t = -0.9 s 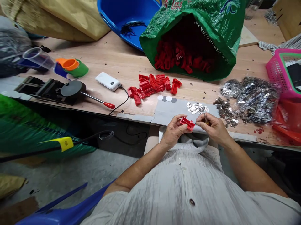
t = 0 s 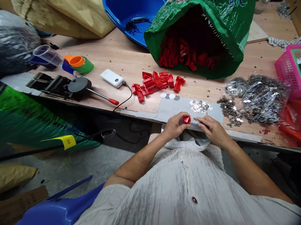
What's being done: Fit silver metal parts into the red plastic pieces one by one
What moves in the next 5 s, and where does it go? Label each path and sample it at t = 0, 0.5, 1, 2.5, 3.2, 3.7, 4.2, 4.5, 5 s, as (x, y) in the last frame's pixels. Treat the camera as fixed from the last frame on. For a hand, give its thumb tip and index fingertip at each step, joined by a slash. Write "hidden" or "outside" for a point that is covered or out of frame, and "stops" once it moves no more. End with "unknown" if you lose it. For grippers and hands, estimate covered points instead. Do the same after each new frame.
red plastic piece: (186, 119) (186, 120) (187, 120) (182, 136) hidden hidden hidden hidden hidden
red plastic piece: (140, 96) (140, 96) (140, 96) (140, 96) (140, 96) (139, 96) (144, 104) (171, 112) (185, 123)
small yellow-handled screwdriver: (201, 124) (198, 125) (192, 126) (214, 123) (236, 127) (236, 127) (236, 127) (207, 117) (199, 121)
left hand: (191, 125)/(191, 118) (190, 125)/(193, 118) (190, 125)/(192, 119) (188, 138)/(185, 139) (172, 117)/(173, 112) (147, 100)/(138, 91) (144, 107)/(145, 105) (168, 116)/(173, 115) (186, 123)/(186, 109)
right hand: (199, 124)/(193, 119) (195, 125)/(191, 125) (193, 125)/(190, 126) (211, 122)/(207, 120) (230, 126)/(231, 128) unknown

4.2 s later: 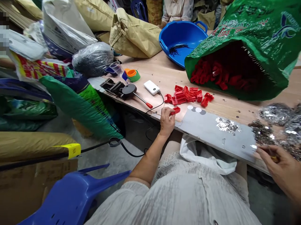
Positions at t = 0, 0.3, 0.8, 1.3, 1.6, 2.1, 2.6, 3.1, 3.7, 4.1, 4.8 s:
red plastic piece: (175, 111) (200, 123) (214, 136) (213, 139) (215, 142) (215, 144) (220, 138) (219, 146) (216, 139) (212, 136) (221, 135)
small yellow-handled screwdriver: (273, 157) (237, 137) (227, 139) (230, 142) (228, 143) (231, 141) (235, 139) (232, 146) (250, 131) (242, 132) (246, 137)
left hand: (173, 114)/(175, 112) (195, 126)/(200, 127) (214, 137)/(215, 124) (211, 134)/(218, 130) (213, 137)/(220, 133) (214, 138)/(221, 133) (221, 142)/(222, 134) (220, 152)/(222, 144) (214, 143)/(214, 135) (211, 138)/(211, 130) (221, 139)/(222, 127)
right hand: (254, 149)/(257, 148) (232, 136)/(231, 135) (220, 136)/(218, 135) (224, 139)/(219, 139) (222, 141)/(217, 141) (220, 141)/(223, 141) (224, 138)/(230, 140) (221, 146)/(225, 145) (242, 133)/(241, 132) (236, 133)/(236, 133) (233, 136)/(236, 135)

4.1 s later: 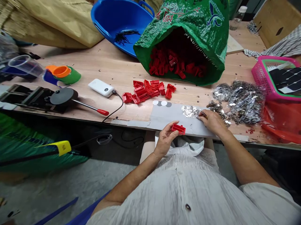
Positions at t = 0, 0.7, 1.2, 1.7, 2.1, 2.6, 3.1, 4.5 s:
red plastic piece: (178, 129) (184, 126) (188, 130) (179, 125) (178, 124) (179, 124) (175, 125) (179, 129)
small yellow-handled screwdriver: (204, 115) (205, 120) (199, 126) (197, 126) (192, 128) (186, 129) (192, 127) (185, 132)
left hand: (178, 131)/(178, 122) (186, 129)/(185, 118) (191, 134)/(193, 123) (184, 129)/(182, 121) (182, 128)/(185, 120) (182, 128)/(185, 121) (181, 128)/(178, 123) (178, 127)/(174, 131)
right hand: (200, 117)/(199, 117) (196, 122)/(199, 120) (190, 129)/(193, 126) (193, 127)/(188, 124) (188, 129)/(185, 127) (186, 129)/(183, 129) (190, 130)/(186, 124) (185, 131)/(186, 136)

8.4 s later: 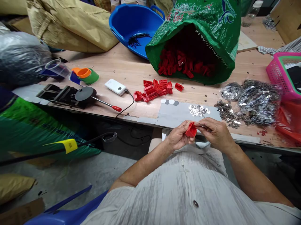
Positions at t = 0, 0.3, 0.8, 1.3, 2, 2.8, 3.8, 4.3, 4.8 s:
red plastic piece: (191, 131) (190, 131) (192, 133) (194, 127) (196, 131) (189, 124) (191, 128) (189, 124) (184, 121)
small yellow-handled screwdriver: (205, 128) (205, 127) (205, 126) (209, 125) (208, 130) (210, 116) (204, 123) (208, 123) (198, 126)
left hand: (191, 123)/(194, 126) (191, 124)/(194, 123) (194, 126)/(198, 123) (197, 132)/(198, 124) (194, 138)/(194, 129) (193, 129)/(191, 119) (195, 131)/(196, 122) (194, 129)/(193, 118) (186, 126)/(190, 118)
right hand: (198, 127)/(193, 127) (199, 127)/(194, 126) (195, 129)/(201, 128) (198, 126)/(202, 126) (201, 134)/(199, 128) (202, 117)/(203, 116) (194, 123)/(195, 122) (198, 123)/(197, 122) (194, 127)/(191, 124)

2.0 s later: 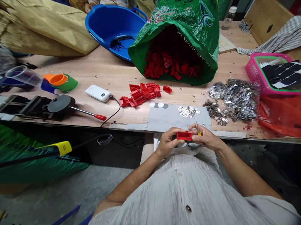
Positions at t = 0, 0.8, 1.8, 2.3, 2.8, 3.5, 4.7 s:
red plastic piece: (184, 136) (179, 128) (182, 132) (180, 128) (175, 125) (176, 125) (179, 131)
small yellow-handled screwdriver: (198, 131) (200, 117) (194, 124) (197, 124) (189, 128) (183, 129) (190, 131)
left hand: (185, 142)/(185, 132) (183, 132)/(181, 122) (185, 134)/(186, 125) (184, 132)/(182, 121) (177, 129)/(180, 121) (179, 130)/(181, 123) (176, 126)/(176, 131)
right hand: (192, 136)/(190, 130) (192, 118)/(193, 117) (184, 125)/(185, 125) (188, 125)/(187, 124) (185, 129)/(181, 127) (184, 130)/(181, 130) (185, 130)/(179, 129)

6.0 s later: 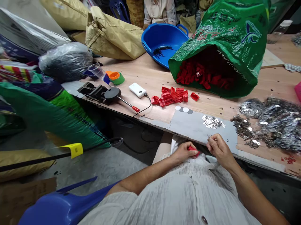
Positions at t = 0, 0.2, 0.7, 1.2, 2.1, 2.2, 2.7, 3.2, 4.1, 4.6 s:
red plastic piece: (162, 103) (162, 103) (161, 102) (160, 107) (191, 127) (194, 128) (202, 134) (203, 135) (205, 144) (202, 141)
small yellow-handled screwdriver: (210, 139) (209, 140) (217, 141) (263, 149) (262, 143) (257, 140) (217, 137) (220, 133) (217, 143) (218, 139)
left hand: (201, 151)/(196, 150) (196, 154)/(194, 145) (165, 106)/(161, 100) (163, 108)/(160, 108) (197, 131)/(192, 124) (200, 132)/(195, 125) (207, 137)/(206, 132) (209, 140)/(206, 133) (210, 150)/(206, 142) (205, 148)/(198, 137)
right hand: (209, 139)/(210, 143) (209, 141)/(211, 145) (214, 142)/(213, 145) (256, 146)/(255, 143) (252, 139)/(252, 137) (244, 137)/(245, 134) (210, 134)/(207, 133) (213, 133)/(210, 133) (210, 143)/(212, 143) (212, 139)/(211, 137)

